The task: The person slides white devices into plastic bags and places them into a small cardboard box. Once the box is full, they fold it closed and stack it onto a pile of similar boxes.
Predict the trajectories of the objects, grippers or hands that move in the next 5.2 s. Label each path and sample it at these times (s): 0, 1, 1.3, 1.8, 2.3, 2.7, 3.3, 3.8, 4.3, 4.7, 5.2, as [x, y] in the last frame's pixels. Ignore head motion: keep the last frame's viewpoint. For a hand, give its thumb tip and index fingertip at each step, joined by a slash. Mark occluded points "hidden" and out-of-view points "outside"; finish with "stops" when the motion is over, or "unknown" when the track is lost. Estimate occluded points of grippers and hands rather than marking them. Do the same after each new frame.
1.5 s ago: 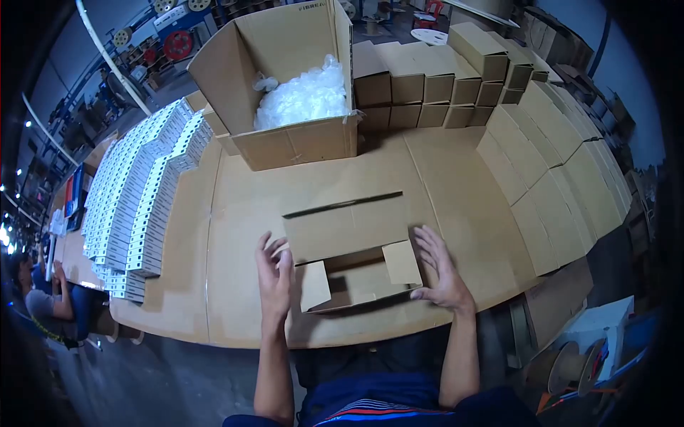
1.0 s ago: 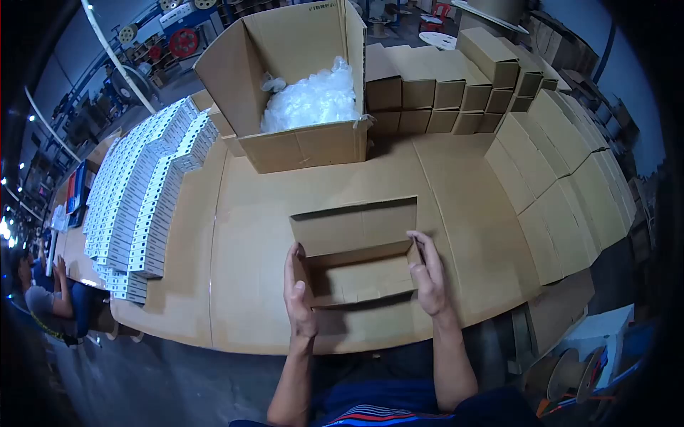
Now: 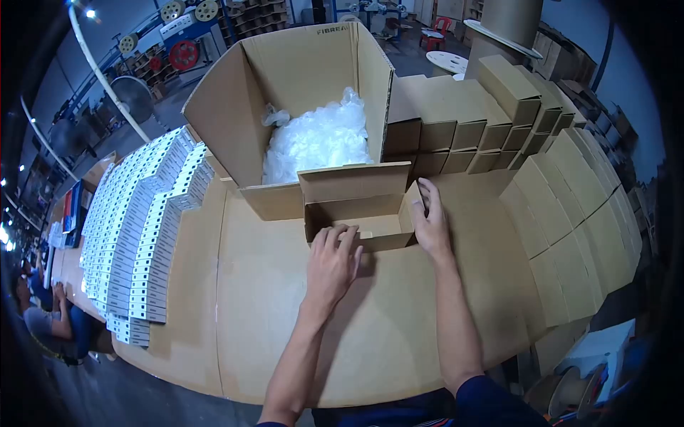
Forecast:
white square device: hidden hidden [155, 177] [148, 180] [166, 206] [303, 115] [298, 125] [410, 283] [412, 363] stops
clear plastic bag: hidden hidden hidden hidden hidden hidden [274, 157] [342, 310] [383, 382] [385, 389] [384, 382]
left hand: [352, 246]/[354, 232] [153, 211]/[144, 196] [153, 196]/[145, 173] [146, 196]/[144, 187] [182, 241]/[168, 232] [277, 152]/[279, 142] [274, 126]/[269, 118] [276, 302]/[290, 285] [353, 375]/[364, 383] [380, 390]/[378, 388] [367, 370]/[368, 369]
right hand: [417, 199]/[420, 180] [185, 218]/[169, 199] [167, 177]/[154, 154] [172, 179]/[152, 159] [174, 220]/[168, 217] [307, 133]/[294, 125] [284, 157]/[292, 131] [385, 311]/[388, 314] [403, 382]/[400, 378] [391, 386]/[402, 379] [397, 382]/[407, 375]

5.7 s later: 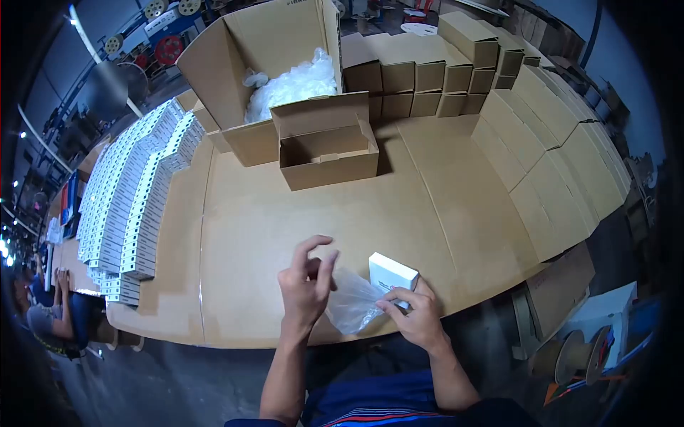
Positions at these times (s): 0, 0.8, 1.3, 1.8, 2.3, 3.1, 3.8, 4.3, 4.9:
white square device: [392, 280] [395, 274] [400, 248] [370, 274] [360, 261] [346, 269] [353, 287] [361, 290] [356, 292]
clear plastic bag: [353, 300] [352, 284] [366, 301] [367, 302] [363, 302] [352, 293] [353, 280] [361, 287] [356, 289]
left hand: [331, 254]/[325, 239] [365, 300]/[345, 278] [371, 313]/[357, 293] [371, 309]/[354, 288] [370, 312]/[353, 284] [321, 286]/[335, 274] [310, 282]/[325, 260] [339, 284]/[350, 284] [320, 276]/[327, 283]
right hand: [379, 306]/[386, 299] [380, 302]/[387, 294] [413, 265]/[431, 234] [389, 274]/[388, 263] [380, 261]/[388, 251] [381, 280]/[379, 267] [369, 295]/[373, 263] [378, 289]/[374, 276] [368, 301]/[367, 282]

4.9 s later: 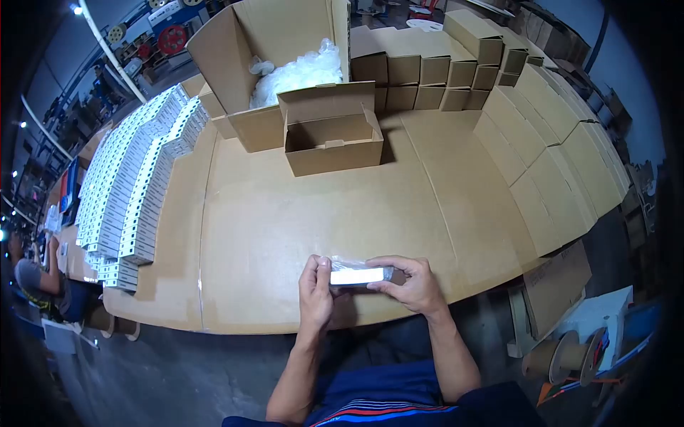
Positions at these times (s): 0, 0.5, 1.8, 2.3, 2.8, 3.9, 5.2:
white square device: [358, 276] [358, 270] [366, 121] [370, 128] stops
clear plastic bag: [358, 273] [358, 268] [366, 120] [370, 127] stops
white square device: hidden hidden hidden hidden hidden [154, 123] [302, 28]
left hand: [323, 260]/[330, 267] [348, 282]/[347, 264] [319, 175]/[293, 147] [317, 180]/[293, 147] [228, 178]/[206, 149] [150, 135]/[148, 124] [263, 57]/[263, 52]
right hand: [371, 285]/[370, 266] [377, 276]/[375, 255] [372, 123]/[375, 116] [373, 132]/[377, 131] [337, 120]/[359, 87] [169, 132]/[160, 107] [292, 43]/[292, 30]

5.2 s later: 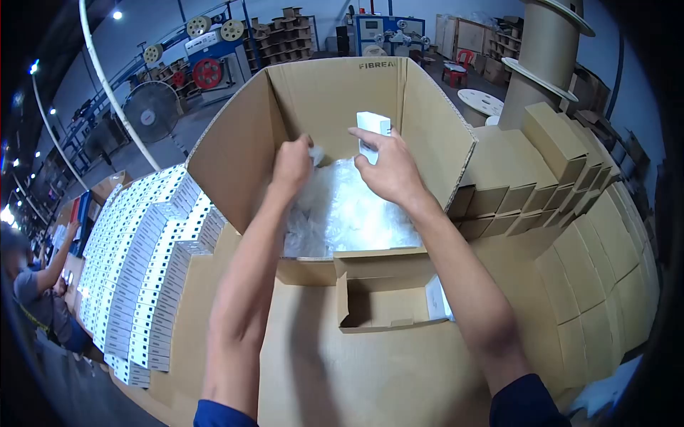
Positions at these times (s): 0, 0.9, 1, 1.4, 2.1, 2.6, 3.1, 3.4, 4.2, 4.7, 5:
white square device: [373, 136] [444, 396] [433, 418] outside outside outside outside outside outside outside outside
clear plastic bag: [314, 157] [386, 406] [382, 425] outside outside outside outside outside outside outside outside
left hand: [306, 153]/[307, 145] outside/[372, 415] outside/[372, 425] outside outside outside outside outside outside outside outside
right hand: [357, 161]/[355, 134] [420, 420]/[421, 413] outside outside outside outside outside outside outside outside outside

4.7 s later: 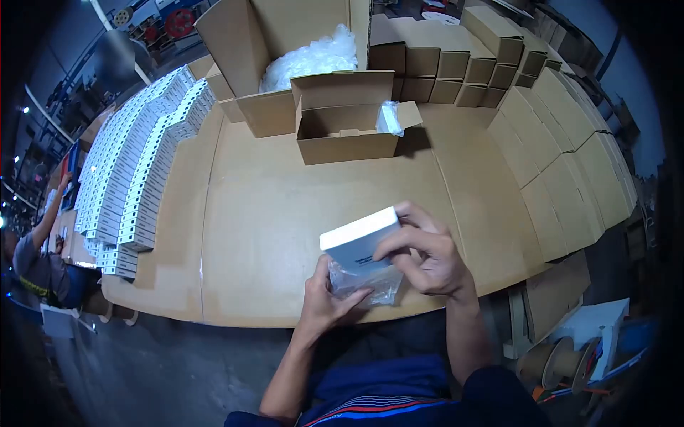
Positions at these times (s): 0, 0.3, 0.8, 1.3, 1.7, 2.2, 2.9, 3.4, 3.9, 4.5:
white square device: [363, 246] [349, 249] [346, 242] [343, 239] [351, 245] [354, 266] [362, 258] [353, 255] [359, 263] [361, 262]
clear plastic bag: [363, 282] [361, 283] [355, 282] [351, 280] [352, 279] [354, 260] [359, 258] [353, 254] [355, 265] [359, 264]
left hand: [371, 288]/[347, 255] [370, 288]/[340, 248] [363, 287]/[328, 238] [320, 260]/[313, 240] [316, 259]/[311, 250] [317, 259]/[320, 256] [342, 265]/[337, 241] [318, 250]/[333, 249] [309, 250]/[322, 258] [350, 272]/[336, 256]
right hand: [396, 254]/[384, 254] [384, 253]/[363, 250] [387, 244]/[355, 231] [371, 270]/[370, 219] [375, 258]/[380, 248] [387, 263]/[387, 258] [370, 269]/[373, 240] [378, 262]/[378, 249] [370, 271]/[371, 252] [371, 270]/[376, 252]

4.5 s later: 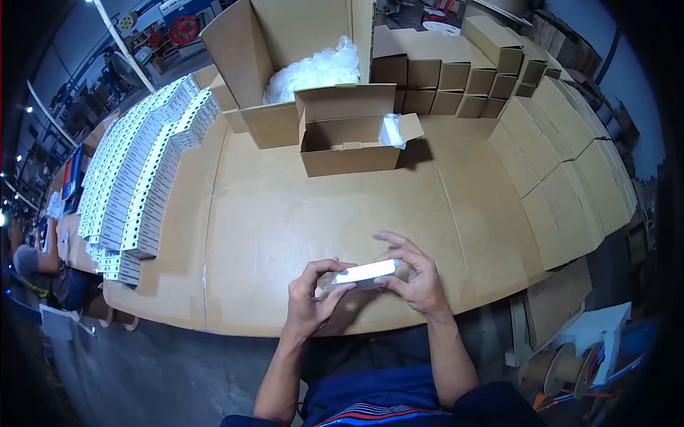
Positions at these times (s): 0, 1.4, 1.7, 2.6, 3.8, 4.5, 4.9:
white square device: [363, 273] [383, 130] [383, 131] [378, 134] stops
clear plastic bag: [361, 275] [381, 127] [382, 130] stops
white square device: hidden hidden hidden [169, 105] [205, 104] [322, 37] [313, 30]
clear plastic bag: hidden hidden hidden hidden hidden [294, 68] [286, 49]
left hand: [352, 283]/[339, 267] [319, 190]/[306, 151] [320, 188]/[306, 149] [164, 118]/[156, 99] [219, 137]/[205, 124] [291, 67]/[283, 67] [273, 34]/[271, 36]
right hand: [374, 282]/[379, 264] [383, 138]/[391, 131] [385, 137]/[390, 139] [184, 117]/[177, 100] [209, 107]/[202, 112] [312, 48]/[309, 41] [301, 37]/[306, 48]

